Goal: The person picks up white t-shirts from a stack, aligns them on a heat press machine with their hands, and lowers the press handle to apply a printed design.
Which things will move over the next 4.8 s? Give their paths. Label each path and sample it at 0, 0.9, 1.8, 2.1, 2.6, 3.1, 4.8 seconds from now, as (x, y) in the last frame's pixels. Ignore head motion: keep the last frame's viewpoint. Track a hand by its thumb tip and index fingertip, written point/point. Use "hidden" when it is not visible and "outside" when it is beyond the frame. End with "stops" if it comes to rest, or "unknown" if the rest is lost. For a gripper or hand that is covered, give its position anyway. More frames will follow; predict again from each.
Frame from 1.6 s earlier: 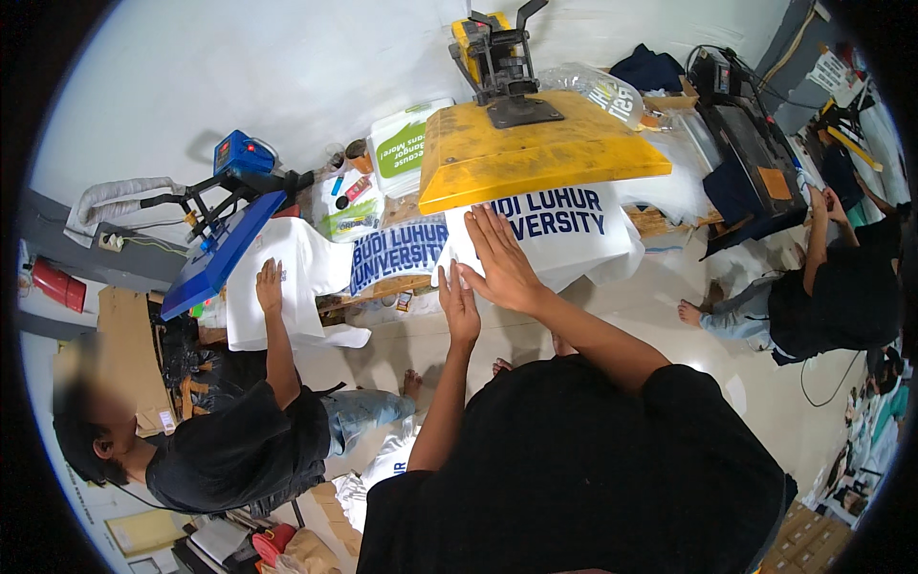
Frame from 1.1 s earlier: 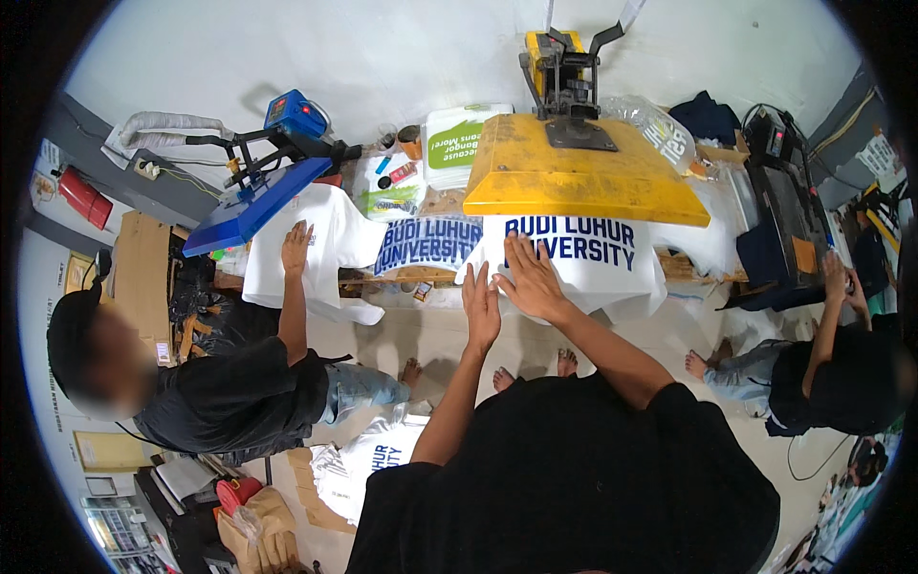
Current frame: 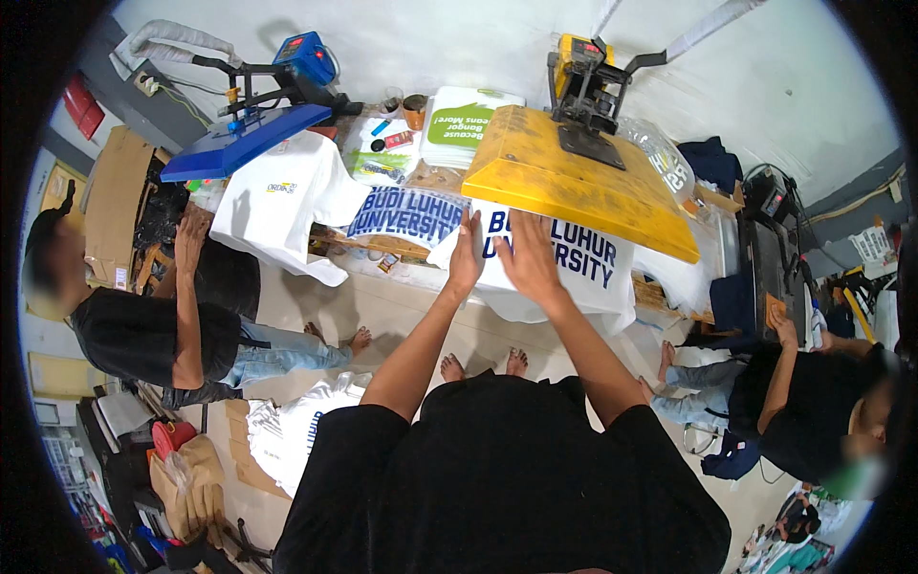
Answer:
left hand: (470, 228)/(471, 211) (446, 216)/(466, 210) (449, 220)/(466, 211) (450, 221)/(467, 212) (466, 224)/(467, 212) (483, 257)/(467, 223) (415, 325)/(413, 307)
right hand: (498, 249)/(517, 209) (489, 272)/(491, 239) (492, 259)/(496, 259) (493, 259)/(494, 260) (534, 232)/(535, 231) (701, 256)/(695, 256) outside

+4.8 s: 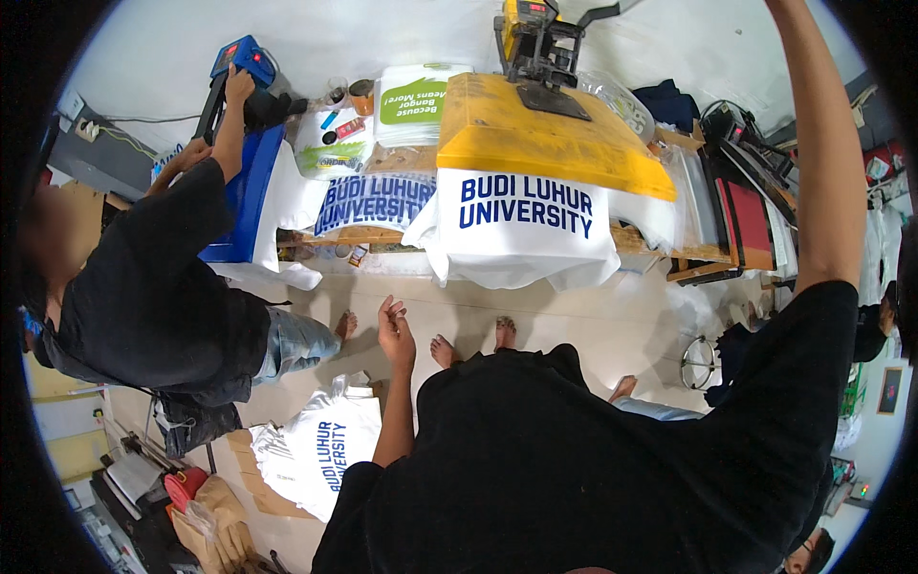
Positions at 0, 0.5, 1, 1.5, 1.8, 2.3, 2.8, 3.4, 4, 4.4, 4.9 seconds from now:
yellow heat press lid with handle: (552, 126) (537, 168) (539, 182) (536, 180) (533, 178) (525, 181) (521, 176) (515, 173) (505, 174) (520, 168) (569, 142)
left hand: (399, 313)/(392, 295) (482, 205)/(487, 184) (607, 238)/(600, 235) (597, 243)/(588, 243) (596, 242)/(585, 242) (588, 238)/(581, 238) (580, 235)/(578, 235) (572, 234)/(570, 233) (560, 235)/(558, 231) (578, 217)/(578, 212) (517, 240)/(503, 217)
right hand: outside (577, 257)/(596, 241) (548, 280)/(551, 268) (548, 279)/(550, 267) (549, 280)/(550, 267) (535, 275)/(535, 263) (533, 273)/(533, 261) (522, 266)/(520, 257) (511, 267)/(499, 243) (526, 251)/(519, 238) outside

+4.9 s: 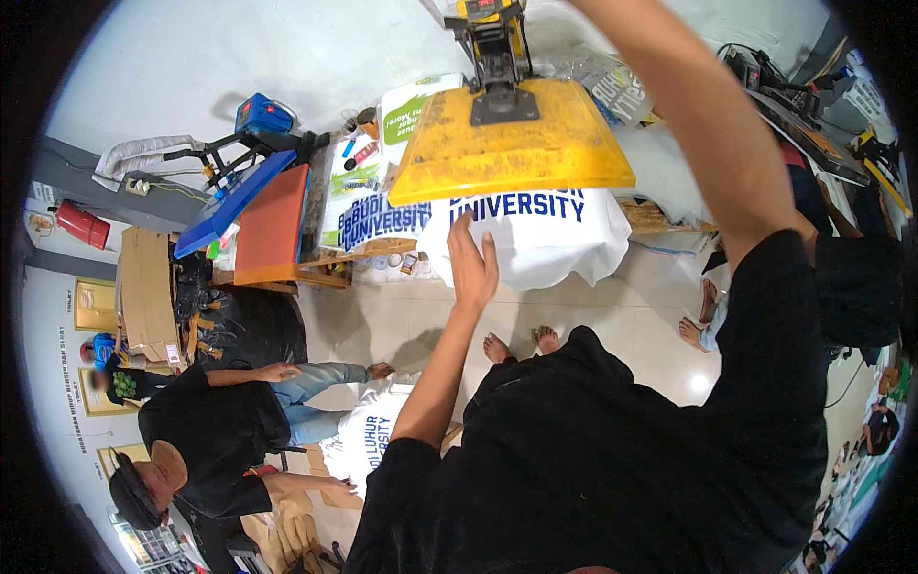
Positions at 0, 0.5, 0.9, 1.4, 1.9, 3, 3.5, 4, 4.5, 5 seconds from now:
yellow heat press lid with handle: (508, 132) (475, 127) stops
white t-shirt with blue lettering: (528, 232) (528, 232) (510, 228) (517, 240) (517, 391) (404, 419) stops
plain white t-shirt: hidden hidden hidden hidden (467, 545) (467, 545) (467, 545) (467, 545) (470, 547) (451, 558)
left hand: (486, 238)/(470, 219) (482, 229)/(454, 208) (419, 256)/(410, 254) (404, 291)/(415, 293) (443, 486)/(442, 480) (450, 518)/(447, 524) (510, 539)/(523, 522) (522, 541)/(538, 535) (524, 549)/(532, 546) outside

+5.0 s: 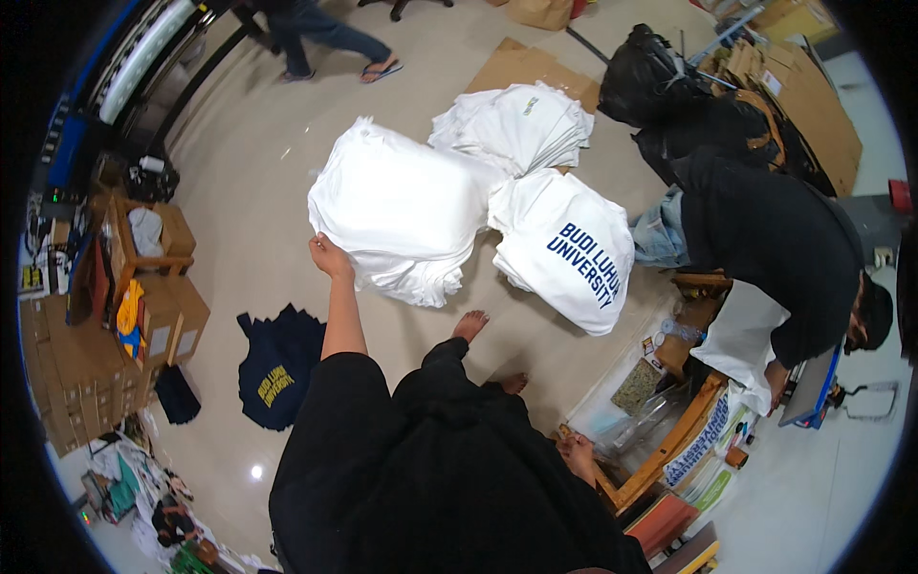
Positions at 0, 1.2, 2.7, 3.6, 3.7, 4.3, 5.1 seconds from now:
plain white t-shirt: (399, 198) (633, 392) outside outside outside (649, 569) (615, 505)
left hand: (322, 231)/(325, 233) (768, 440)/(780, 449) (745, 548)/(746, 542) (729, 524)/(728, 520) (730, 526)/(730, 523) (697, 511)/(698, 507) (685, 461)/(692, 464)
right hand: (570, 435)/(567, 438) (602, 444)/(604, 436) outside outside outside outside unknown

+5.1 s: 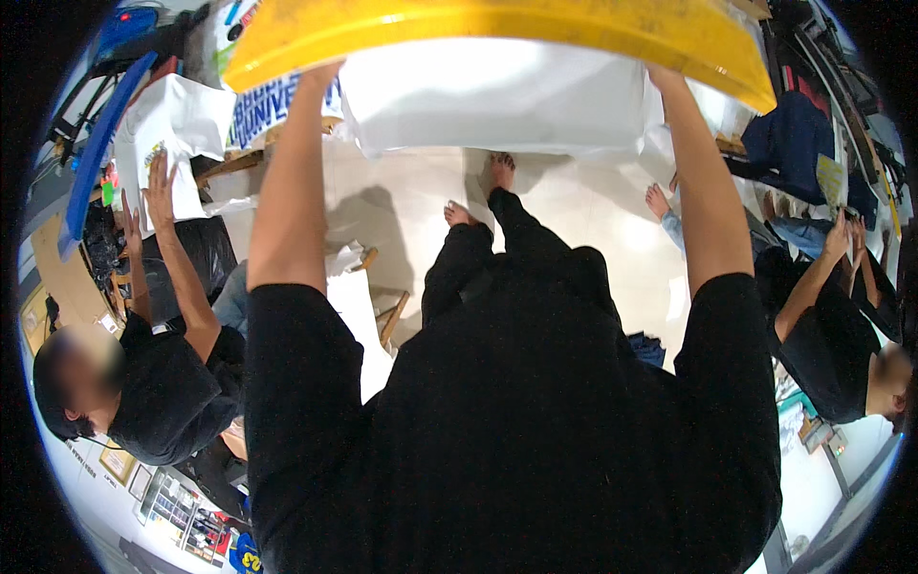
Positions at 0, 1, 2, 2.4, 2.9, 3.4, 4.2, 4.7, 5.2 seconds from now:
plain white t-shirt: (495, 93) (519, 106) (538, 99) (518, 96) (518, 96) (518, 96) (476, 98) (479, 94) (495, 98)
left hand: (345, 42)/(338, 20) outside outside (542, 11)/outside (434, 4)/outside (363, 67)/(338, 52) (352, 119)/(381, 114) (337, 134)/(352, 120) (353, 123)/(355, 130)

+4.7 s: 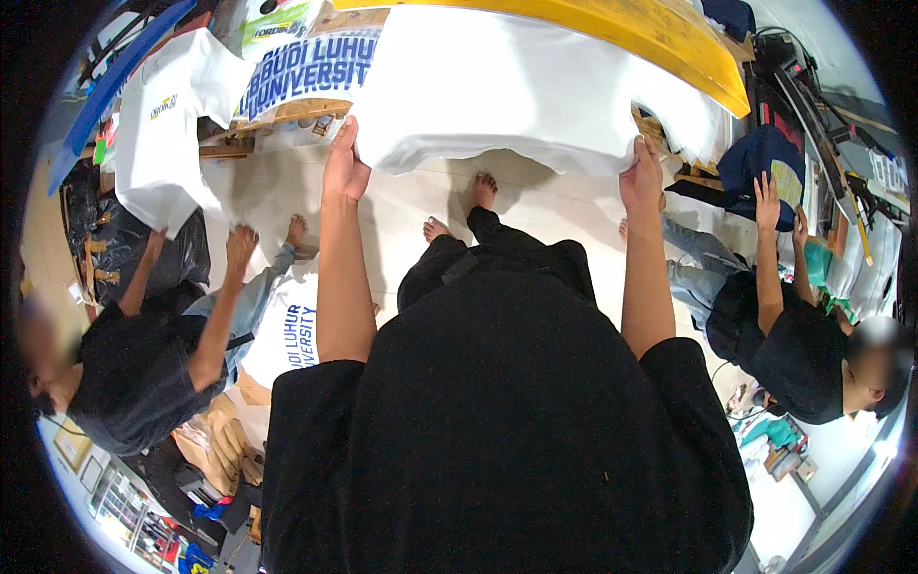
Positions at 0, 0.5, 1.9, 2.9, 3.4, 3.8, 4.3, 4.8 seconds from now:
plain white t-shirt: (502, 89) (512, 97) (500, 99) (537, 103) stops
left hand: (350, 118)/(364, 109) (365, 112)/(365, 119) outside (437, 14)/outside (506, 92)/(500, 42) (525, 48)/(521, 16) (541, 12)/outside (571, 14)/(556, 5)
right hand: (640, 139)/(640, 131) (635, 146)/(638, 142) (637, 42)/(644, 33) (584, 80)/(608, 56) (590, 115)/(623, 98) (559, 69)/(590, 42) (543, 43)/(574, 20) (547, 42)/(574, 24)

